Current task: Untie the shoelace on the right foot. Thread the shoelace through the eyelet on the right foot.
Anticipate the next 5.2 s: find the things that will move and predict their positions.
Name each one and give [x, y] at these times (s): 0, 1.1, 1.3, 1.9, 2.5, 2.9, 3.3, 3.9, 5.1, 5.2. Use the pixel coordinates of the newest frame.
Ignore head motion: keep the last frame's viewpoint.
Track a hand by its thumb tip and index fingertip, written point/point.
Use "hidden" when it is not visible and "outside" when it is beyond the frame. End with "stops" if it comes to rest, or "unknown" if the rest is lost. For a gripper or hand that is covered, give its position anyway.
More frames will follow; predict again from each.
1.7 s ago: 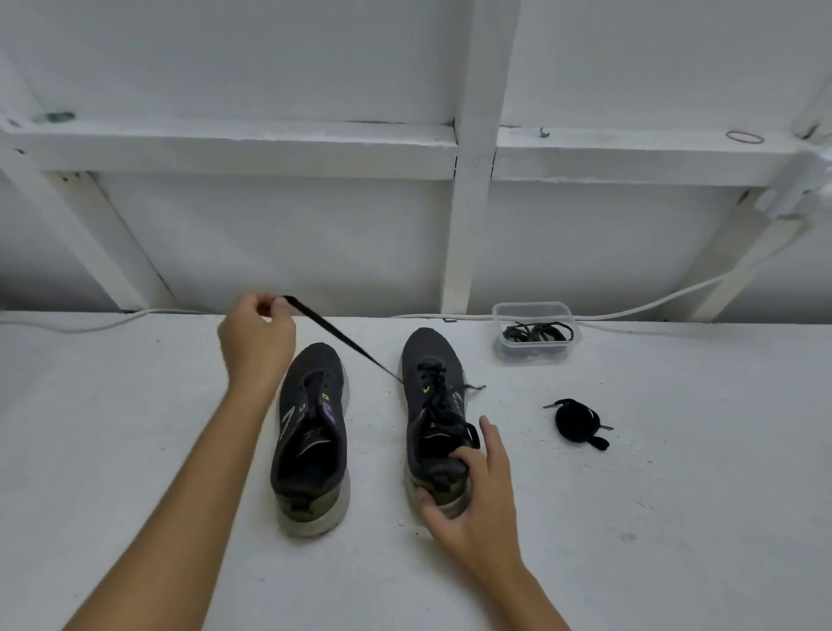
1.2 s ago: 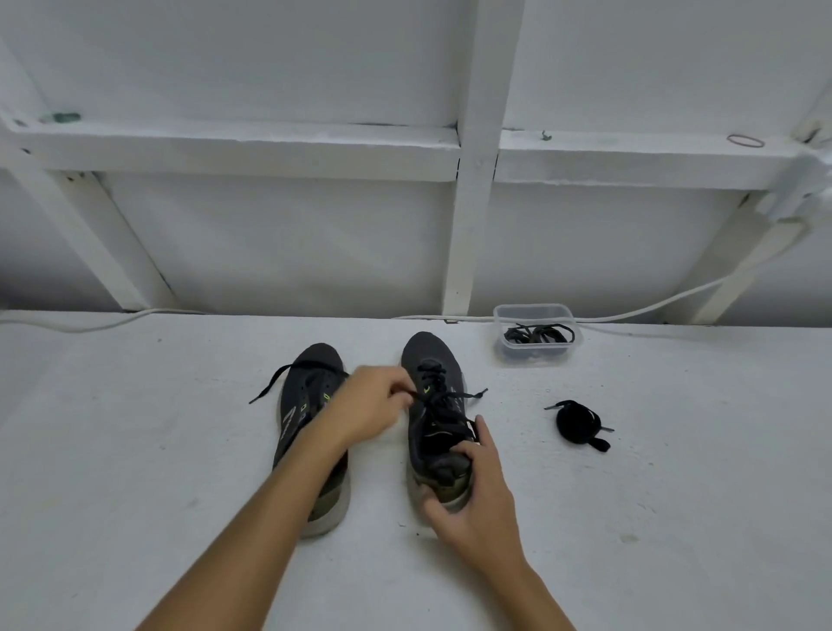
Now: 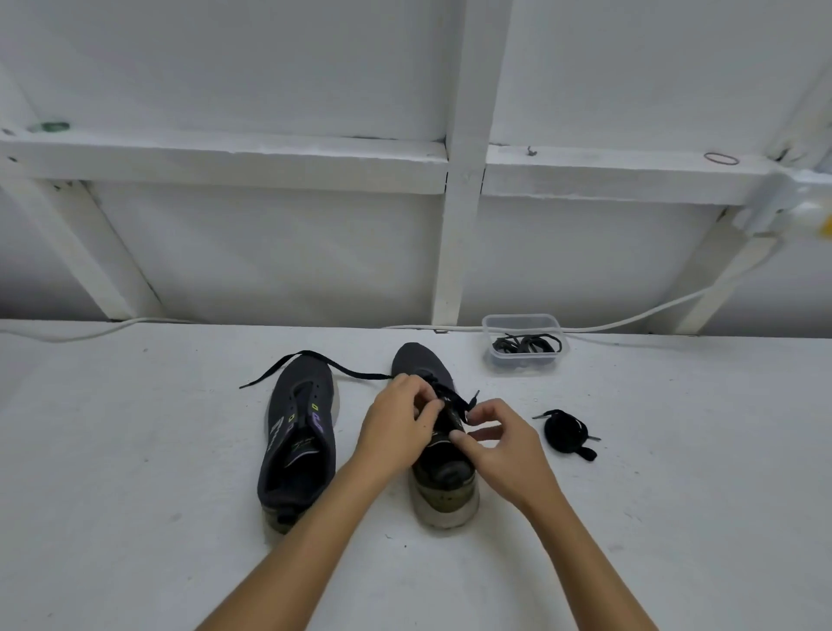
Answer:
black shoelace: [385, 377] [430, 380] [424, 382] [430, 376] [426, 392] [427, 394] [429, 400] [425, 394] [416, 387] [419, 389]
left hand: [439, 400]/[435, 401] [414, 387]/[421, 396] [403, 368]/[397, 382] [301, 297]/[302, 303] [326, 360]/[319, 343] [412, 406]/[422, 408] [418, 400]/[422, 409] [413, 385]/[417, 396] [380, 370]/[384, 385] [417, 398]/[416, 409]
right hand: [453, 436]/[464, 424] [440, 405]/[438, 394] [439, 399]/[434, 398] [567, 336]/[565, 334] [510, 394]/[515, 378] [439, 432]/[442, 436] [433, 431]/[443, 440] [408, 451]/[437, 434] stops

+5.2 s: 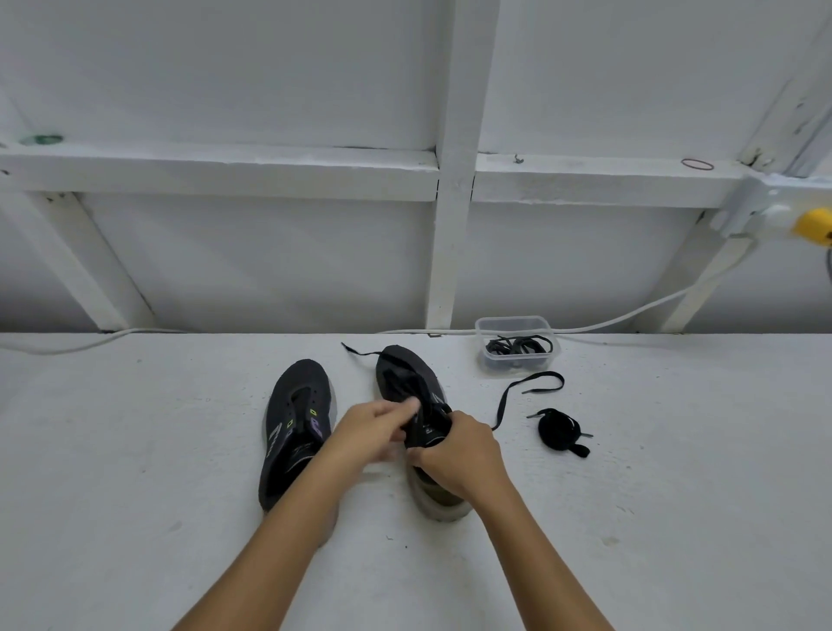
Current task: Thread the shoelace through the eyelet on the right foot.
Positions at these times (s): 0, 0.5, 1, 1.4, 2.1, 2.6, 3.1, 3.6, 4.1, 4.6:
left hand: [415, 400]/[413, 411] [416, 405]/[417, 424] [422, 407]/[420, 412] [352, 357]/[344, 357] [369, 382]/[372, 385] [412, 409]/[417, 396] [407, 409]/[409, 407] [406, 405]/[408, 409] stops
right hand: [409, 448]/[432, 433] [410, 445]/[434, 431] [411, 442]/[435, 429] [411, 443]/[437, 424] [410, 443]/[436, 426] [432, 420]/[432, 411] [427, 409]/[424, 413] [423, 406]/[424, 412] stops

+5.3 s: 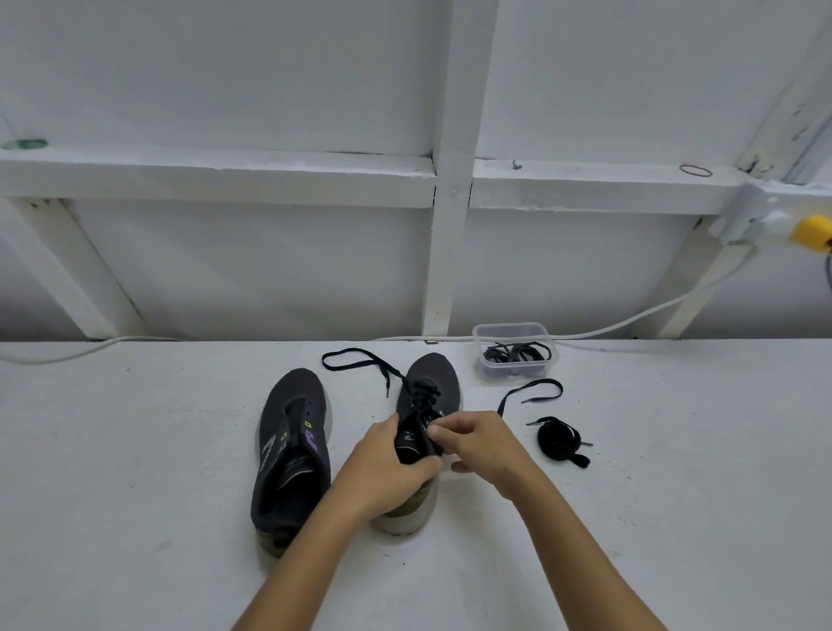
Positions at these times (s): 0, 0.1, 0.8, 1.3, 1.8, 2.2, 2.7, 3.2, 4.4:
left hand: [440, 455]/[430, 432] [442, 472]/[420, 424] [441, 461]/[406, 420] [444, 458]/[409, 419] [441, 456]/[405, 408] stops
right hand: [428, 428]/[424, 429] [424, 427]/[421, 429] [430, 425]/[431, 434] [431, 418]/[431, 421] [435, 419]/[435, 432] [430, 417]/[431, 430] [430, 420]/[433, 436] [433, 420]/[432, 429] [455, 418]/[454, 424]

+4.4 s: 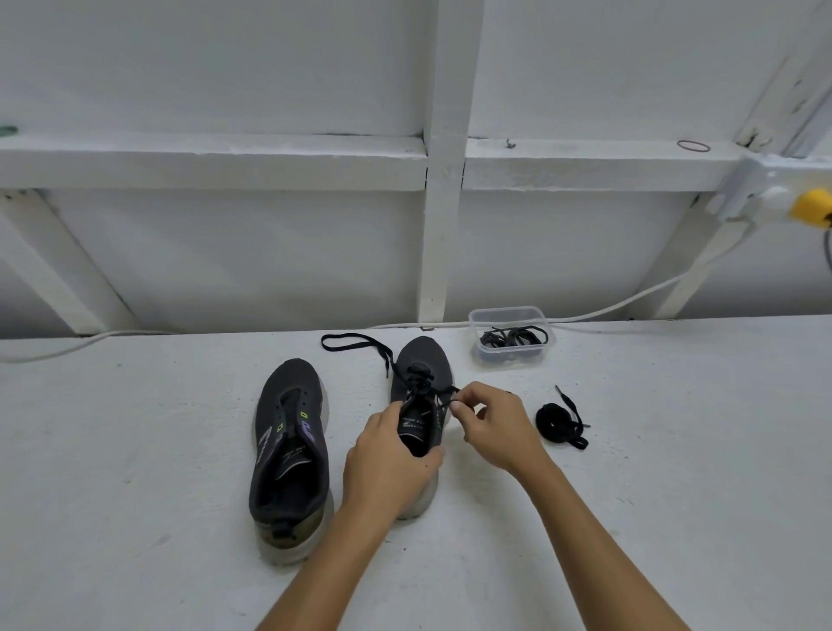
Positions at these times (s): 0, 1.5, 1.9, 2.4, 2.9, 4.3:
black shoelace: [424, 385] [418, 382] [416, 384] [409, 380] [412, 386] [397, 385]
left hand: [440, 439]/[405, 398] [409, 404]/[414, 410] [409, 406]/[414, 412] [412, 407]/[416, 414] [380, 406]/[387, 404] [379, 383]/[392, 392]
right hand: [453, 404]/[451, 410] [429, 409]/[425, 414] [430, 409]/[430, 416] [432, 410]/[428, 415] [482, 397]/[483, 377] [407, 437]/[422, 418]

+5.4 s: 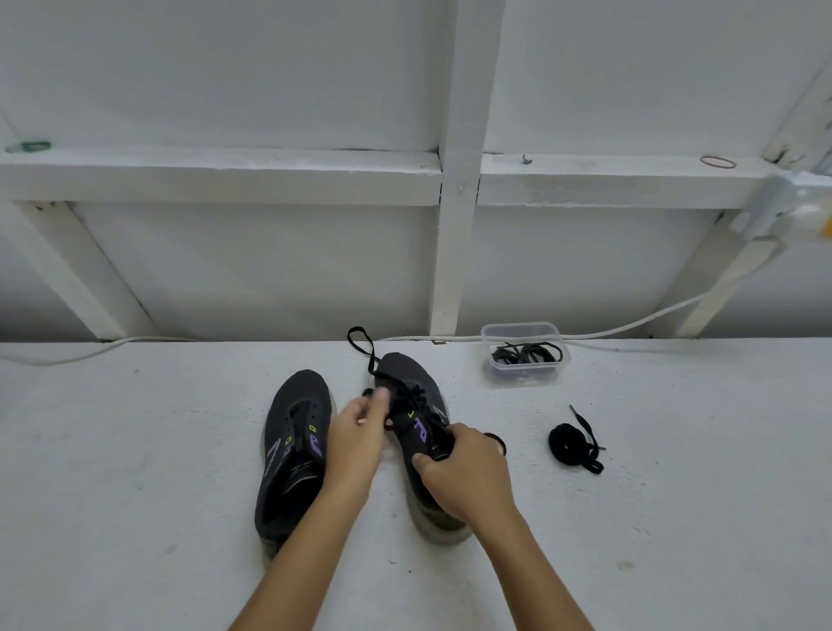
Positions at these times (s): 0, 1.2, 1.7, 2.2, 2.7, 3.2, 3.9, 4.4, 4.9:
left hand: [384, 390]/[390, 403] [384, 404]/[392, 407] [355, 385]/[362, 390] [358, 390]/[364, 399] [393, 411]/[372, 413] [423, 408]/[399, 411] [395, 415]/[401, 437] [405, 415]/[410, 414] [408, 412]/[409, 410]
right hand: [418, 451]/[436, 440] [416, 448]/[426, 427] [420, 444]/[431, 423] [420, 441]/[433, 420] [441, 436]/[440, 425] [450, 435]/[425, 428] [421, 414]/[412, 412] [419, 414]/[417, 415] [422, 413]/[417, 417]

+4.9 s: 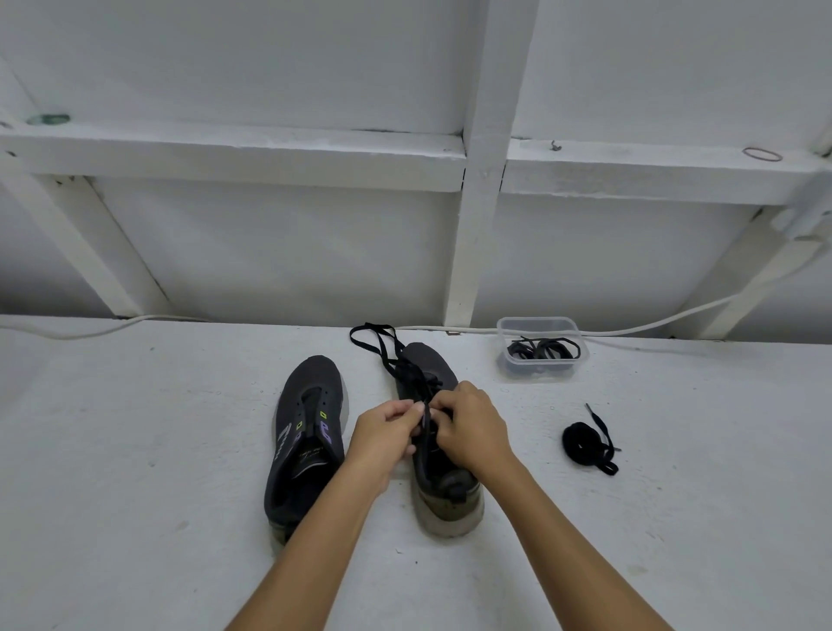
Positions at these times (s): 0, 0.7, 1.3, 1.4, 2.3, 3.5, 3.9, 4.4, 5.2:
black shoelace: [413, 379] [413, 378] [410, 374] [412, 374] [427, 387] stops
left hand: [420, 403]/[421, 402] [407, 403]/[413, 409] [407, 399]/[390, 390] [419, 410]/[403, 395] [407, 423]/[420, 415] [448, 436]/[421, 400] [450, 437]/[421, 399] [447, 437]/[420, 406] [447, 437]/[421, 411]
right hand: [434, 405]/[429, 409] [427, 407]/[422, 407] [453, 413]/[445, 414] [447, 410]/[441, 414] [439, 406]/[439, 408] [454, 382]/[457, 398] [458, 383]/[460, 388] [441, 402]/[439, 410] [437, 407]/[440, 420]

